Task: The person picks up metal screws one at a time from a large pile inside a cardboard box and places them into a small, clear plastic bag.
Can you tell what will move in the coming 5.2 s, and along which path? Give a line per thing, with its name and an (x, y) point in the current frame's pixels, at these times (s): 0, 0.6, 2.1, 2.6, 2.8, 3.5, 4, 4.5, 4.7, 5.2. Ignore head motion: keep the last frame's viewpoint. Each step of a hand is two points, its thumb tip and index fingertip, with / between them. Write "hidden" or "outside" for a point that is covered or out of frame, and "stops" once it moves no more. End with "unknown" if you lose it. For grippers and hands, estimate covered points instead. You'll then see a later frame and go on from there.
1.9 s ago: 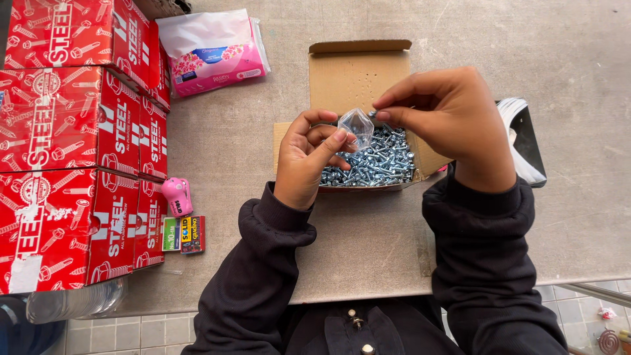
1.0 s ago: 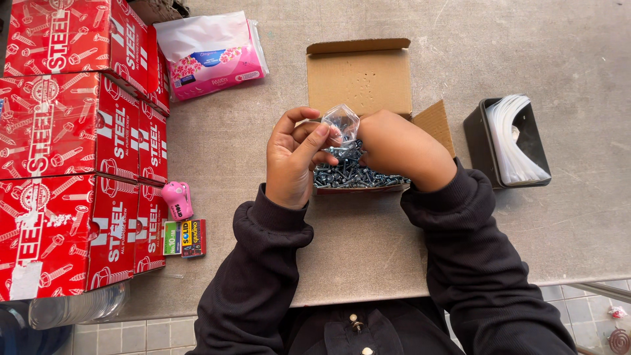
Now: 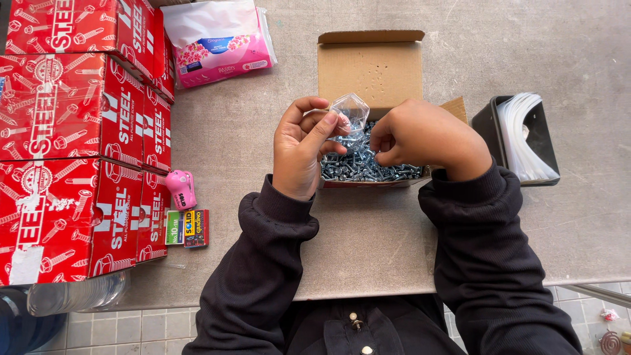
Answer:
silver metal screw: hidden hidden hidden hidden hidden (393, 165) (375, 99) hidden hidden hidden
right hand: (377, 159)/(383, 154) (375, 169)/(378, 163) (377, 159)/(372, 155) (386, 161)/(388, 158) (385, 163)/(389, 160) (392, 172)/(388, 167) (377, 102)/(369, 100) (382, 160)/(373, 140) (390, 160)/(386, 149) (389, 154)/(388, 143)

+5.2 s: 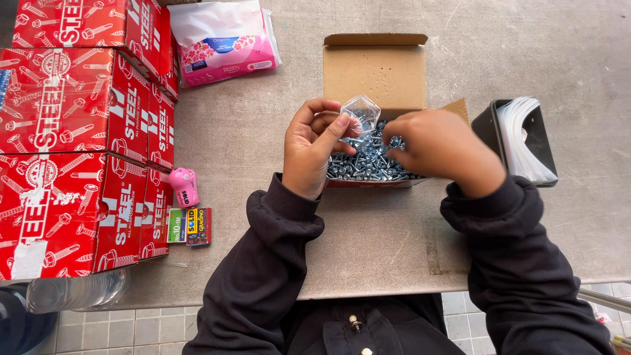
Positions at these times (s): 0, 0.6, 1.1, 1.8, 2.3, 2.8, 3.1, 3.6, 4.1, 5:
silver metal screw: (396, 144) (405, 110) hidden hidden hidden hidden hidden hidden hidden hidden
silver metal screw: hidden hidden hidden hidden hidden (401, 133) (395, 106) hidden hidden hidden
right hand: (392, 155)/(391, 144) (407, 116)/(403, 104) (396, 101)/(374, 100) (391, 151)/(394, 151) (397, 162)/(396, 154) (405, 137)/(394, 129) (399, 113)/(396, 101) (387, 140)/(380, 123) (391, 156)/(392, 153) (395, 115)/(392, 114)

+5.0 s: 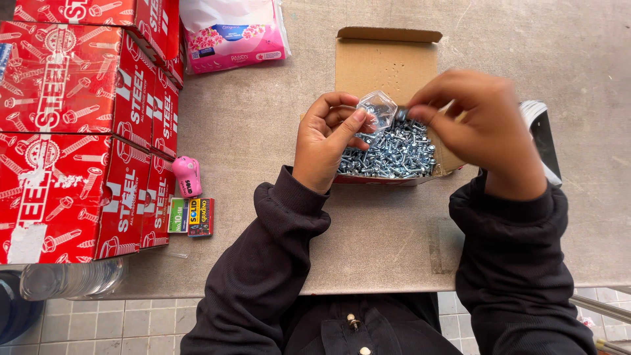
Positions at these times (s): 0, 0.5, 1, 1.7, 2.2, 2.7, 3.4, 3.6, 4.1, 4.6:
left hand: (362, 113)/(356, 104) (361, 112)/(356, 103) (361, 111)/(355, 101) (361, 111)/(355, 102) (363, 114)/(356, 105) (363, 112)/(357, 103) (362, 111)/(356, 102) (361, 111)/(356, 102) (366, 113)/(360, 103) (367, 115)/(360, 91)
right hand: (411, 110)/(409, 109) (407, 130)/(399, 124) (392, 162)/(396, 159) (388, 162)/(392, 158) (409, 103)/(406, 102) (389, 162)/(387, 141) (393, 150)/(397, 146) (390, 161)/(396, 154) (391, 164)/(390, 154) (396, 158)/(406, 150)

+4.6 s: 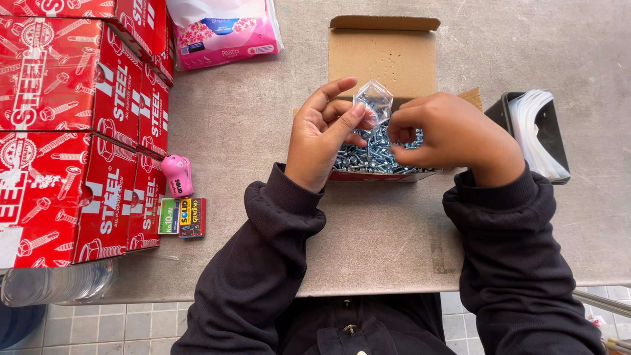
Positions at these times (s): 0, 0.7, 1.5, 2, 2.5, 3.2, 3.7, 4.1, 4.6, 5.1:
silver metal screw: hidden hidden (412, 112) (400, 97) hidden hidden hidden hidden hidden hidden
silver metal screw: hidden hidden hidden hidden hidden hidden (410, 116) (411, 91) hidden hidden
left hand: (361, 106)/(354, 82) (368, 113)/(366, 90) (369, 114)/(367, 91) (369, 116)/(368, 92) (368, 113)/(365, 91) stops
right hand: (394, 153)/(404, 144) (391, 154)/(401, 150) (421, 118)/(420, 117) (405, 102)/(404, 100) (417, 130)/(417, 131) (406, 141)/(412, 137) (419, 117)/(417, 117) (412, 100)/(410, 97) (413, 121)/(415, 121) (389, 155)/(407, 146)

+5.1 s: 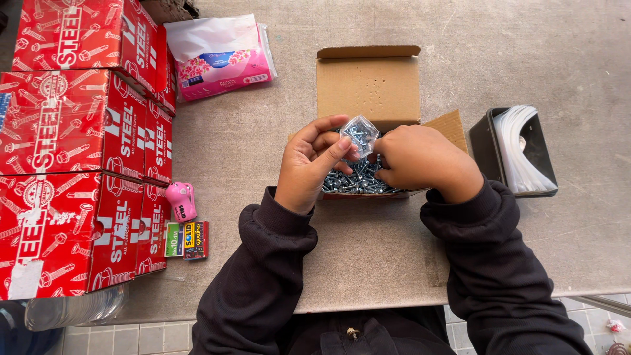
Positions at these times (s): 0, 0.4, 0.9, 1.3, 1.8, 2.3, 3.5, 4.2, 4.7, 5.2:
left hand: (348, 140)/(345, 119) (348, 140)/(345, 118) (348, 141)/(344, 118) (349, 143)/(348, 121) (353, 143)/(349, 138) (350, 129)/(346, 127) (355, 136)/(352, 135) (350, 124)/(352, 129) (345, 124)/(330, 113) (358, 125)/(353, 120)
right hand: (377, 175)/(394, 167) (388, 173)/(391, 160) (391, 140)/(389, 112) (377, 135)/(363, 119) (381, 175)/(384, 157) (386, 153)/(384, 154) (374, 137)/(372, 134) (376, 126)/(376, 130) (370, 108)/(373, 113) (397, 136)/(394, 125)

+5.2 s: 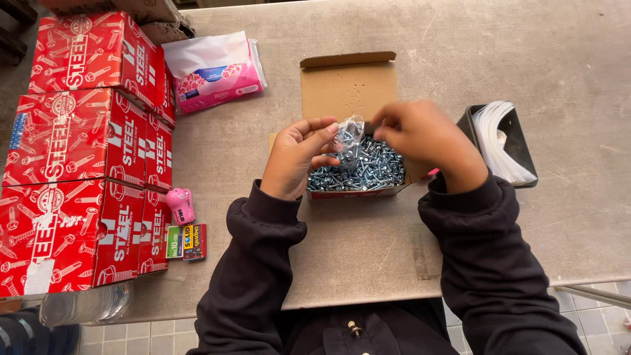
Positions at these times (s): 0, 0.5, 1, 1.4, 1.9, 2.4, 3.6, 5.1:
small clear plastic bag: (350, 139) (347, 131) (351, 130) (350, 134) (347, 136) (338, 135) (330, 132) (326, 129)
silver metal screw: hidden hidden (373, 134) (361, 115) (351, 123) hidden hidden hidden
left hand: (336, 126)/(333, 122) (331, 120)/(333, 120) (340, 121)/(338, 118) (340, 134)/(337, 122) (334, 135)/(334, 122) (325, 131)/(323, 119) (319, 131)/(318, 119) (315, 127)/(312, 116)
right hand: (375, 135)/(373, 125) (375, 169)/(373, 161) (383, 135)/(374, 131) (366, 120)/(369, 106) (358, 131)/(360, 115) (370, 166)/(373, 161) (362, 127)/(360, 114) (357, 163)/(362, 160)

